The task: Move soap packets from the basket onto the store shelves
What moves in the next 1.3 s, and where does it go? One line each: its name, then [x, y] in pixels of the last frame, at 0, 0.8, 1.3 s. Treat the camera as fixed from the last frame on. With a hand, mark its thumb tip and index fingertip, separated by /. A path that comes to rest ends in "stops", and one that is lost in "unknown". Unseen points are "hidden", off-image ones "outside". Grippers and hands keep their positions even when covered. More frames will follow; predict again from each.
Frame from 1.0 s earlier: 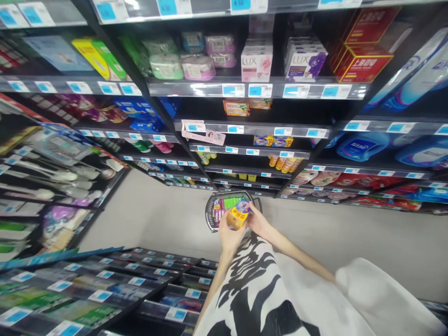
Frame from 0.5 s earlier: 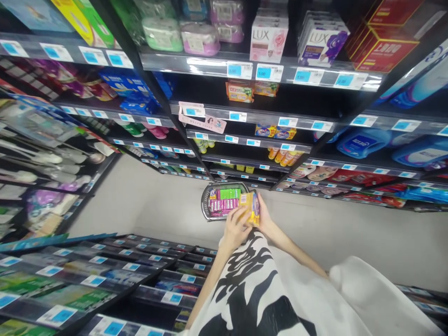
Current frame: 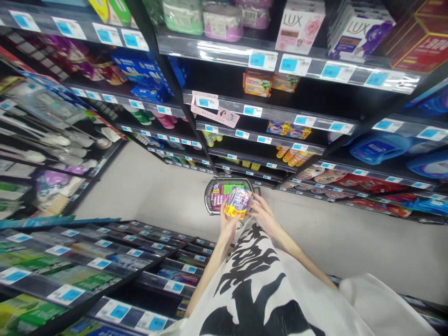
yellow and blue OMO soap pack: [237, 203] [266, 192] [288, 164]
left hand: [241, 214]/[227, 197] [266, 196]/[257, 183] [280, 172]/[274, 165]
right hand: [254, 203]/[251, 193] [275, 202]/[270, 183] [293, 166]/[291, 158]

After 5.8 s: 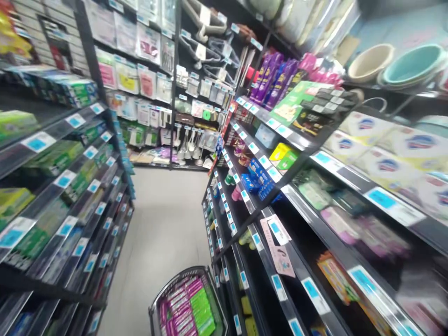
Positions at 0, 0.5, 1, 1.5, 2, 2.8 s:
yellow and blue OMO soap pack: hidden [223, 333] outside outside outside outside

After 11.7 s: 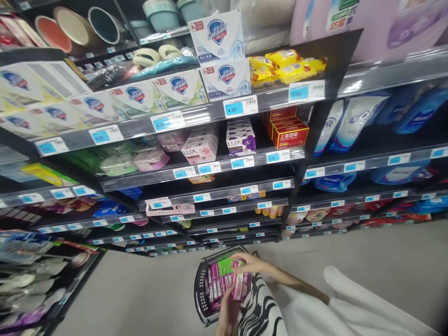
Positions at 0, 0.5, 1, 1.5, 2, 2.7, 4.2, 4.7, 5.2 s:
pink and white soap packet: [240, 279] [239, 311] [235, 316] [231, 333] [237, 334] [261, 243] hidden hidden hidden
left hand: [232, 279]/[241, 268] [230, 311]/[229, 294] [209, 315]/[226, 298] [203, 331]/[223, 309] [211, 333]/[230, 318] [231, 314]/[248, 295] [244, 295]/[245, 290] [239, 307]/[241, 299] outside
right hand: [236, 270]/[232, 261] [245, 284]/[244, 292] [243, 286]/[240, 292] [237, 298]/[238, 305] [239, 297]/[241, 308] [260, 253]/[265, 242] unknown

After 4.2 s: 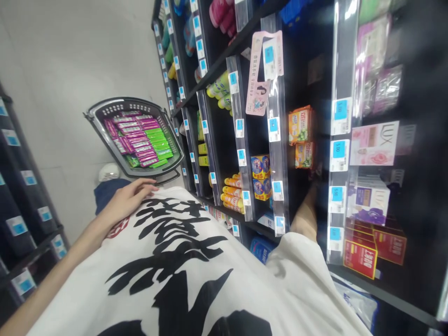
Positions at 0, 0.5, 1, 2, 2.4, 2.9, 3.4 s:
left hand: [153, 187]/[155, 183] [141, 184]/[145, 181] [65, 166]/[81, 166] [80, 183]/[78, 184] [96, 204]/[92, 189] [113, 191]/[106, 176] [108, 189]/[103, 179]

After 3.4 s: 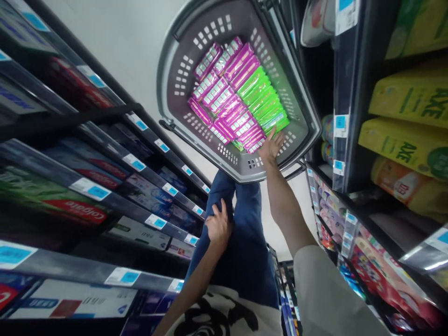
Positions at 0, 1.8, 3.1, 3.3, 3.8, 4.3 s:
left hand: [228, 217]/[221, 199] [202, 317]/[219, 276] unknown

